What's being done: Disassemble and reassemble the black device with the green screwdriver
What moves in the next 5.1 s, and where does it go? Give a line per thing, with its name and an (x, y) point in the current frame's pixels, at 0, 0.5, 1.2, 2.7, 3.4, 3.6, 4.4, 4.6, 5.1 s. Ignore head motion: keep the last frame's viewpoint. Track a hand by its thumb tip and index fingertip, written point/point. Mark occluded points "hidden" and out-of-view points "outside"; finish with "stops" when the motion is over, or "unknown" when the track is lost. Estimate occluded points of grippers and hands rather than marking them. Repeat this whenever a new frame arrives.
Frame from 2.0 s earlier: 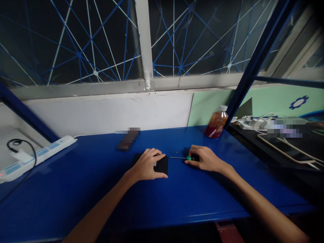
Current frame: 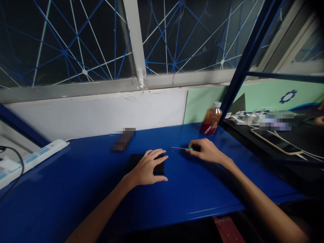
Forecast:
green and black screwdriver: (190, 148) (190, 148) (190, 150) (183, 159) stops
left hand: (168, 181)/(170, 157) (169, 169)/(169, 151) (167, 166)/(167, 152) (162, 165)/(163, 151) stops
right hand: (187, 150)/(190, 151) (188, 149)/(191, 150) (187, 150)/(190, 151) (181, 160)/(185, 163) (180, 160)/(185, 163) (181, 160)/(184, 162) (181, 160)/(185, 160) (180, 165)/(186, 160) (181, 161)/(185, 162)

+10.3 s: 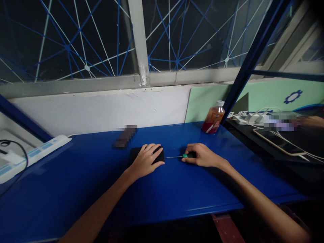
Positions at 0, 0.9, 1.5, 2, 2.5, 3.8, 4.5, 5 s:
green and black screwdriver: (185, 156) (185, 158) (185, 158) (185, 157) (184, 155) (186, 154) (190, 149) (190, 148)
left hand: (164, 162)/(164, 150) (164, 162)/(164, 149) (164, 162)/(165, 149) (164, 162)/(165, 150) (164, 162)/(165, 150) (166, 163)/(170, 155) (170, 168)/(173, 157) (163, 163)/(166, 151)
right hand: (183, 159)/(187, 157) (182, 162)/(186, 157) (182, 163)/(187, 157) (182, 161)/(187, 157) (182, 158)/(188, 158) (183, 155)/(187, 156) (187, 149)/(192, 152) (187, 148)/(192, 151)

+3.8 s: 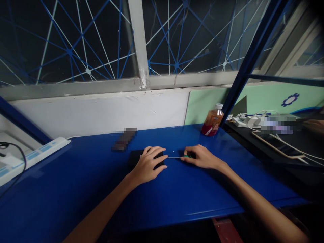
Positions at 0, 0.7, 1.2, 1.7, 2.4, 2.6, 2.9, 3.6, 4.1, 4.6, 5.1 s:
green and black screwdriver: (185, 157) (190, 151) (190, 151) (193, 139) (190, 144) (188, 145) (188, 146) (186, 147) (189, 153) stops
black device casing: (147, 159) (146, 158) (147, 159) (147, 158) (154, 156) stops
left hand: (166, 166)/(170, 158) (169, 171)/(172, 160) (162, 166)/(166, 154) (160, 166)/(161, 150) (168, 163)/(168, 148) (168, 160)/(167, 147) (170, 162)/(169, 148) (160, 164)/(161, 150) (153, 162)/(153, 150) (157, 164)/(152, 150) (158, 164)/(153, 148)
right hand: (182, 158)/(186, 159) (186, 152)/(191, 155) (187, 151)/(192, 154) (193, 140)/(191, 141) (190, 145)/(189, 145) (188, 147)/(188, 145) (188, 149)/(187, 146) (185, 150)/(188, 147) (177, 147)/(179, 140) (164, 162)/(163, 149) (162, 162)/(162, 149)

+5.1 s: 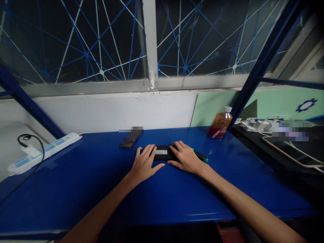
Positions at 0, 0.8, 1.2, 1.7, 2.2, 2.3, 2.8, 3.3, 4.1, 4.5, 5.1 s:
black plate with green circuit board: (162, 153) (162, 156) (162, 156) (162, 156) (162, 161) (162, 161) (162, 165) (161, 163) (162, 157) (163, 167) (162, 167)
left hand: (164, 163)/(159, 148) (163, 165)/(159, 149) (164, 165)/(159, 149) (164, 164)/(158, 148) (163, 170)/(157, 154) (163, 170)/(157, 154) (162, 177)/(157, 157) (154, 175)/(155, 160) (152, 150)/(152, 149) (154, 156)/(153, 159) (153, 156)/(153, 158)
right hand: (168, 161)/(169, 149) (168, 164)/(169, 149) (167, 163)/(169, 149) (167, 162)/(169, 148) (169, 171)/(170, 152) (169, 172)/(170, 152) (170, 178)/(171, 156) (170, 172)/(170, 156) (172, 149)/(170, 145) (171, 156)/(175, 159) (172, 158)/(176, 153)

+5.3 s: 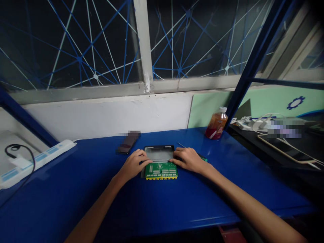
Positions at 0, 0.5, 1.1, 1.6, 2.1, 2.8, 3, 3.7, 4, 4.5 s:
green and black screwdriver: (196, 153) (196, 153) (193, 151) (191, 149) (183, 138) (175, 139) (174, 141) stops
left hand: (151, 160)/(151, 163) (151, 159)/(150, 163) (150, 159)/(151, 160) (150, 159)/(150, 161) (150, 158)/(151, 160) (168, 155)/(170, 151) (172, 154)/(174, 152) (172, 153)/(173, 157) stops
right hand: (171, 160)/(176, 159) (171, 158)/(174, 158) (181, 147)/(184, 146) (187, 149)/(192, 151) (185, 140)/(188, 137) (170, 137)/(178, 140) (168, 139)/(177, 141) (169, 145)/(173, 143) (169, 145)/(172, 144) (169, 145)/(168, 142)

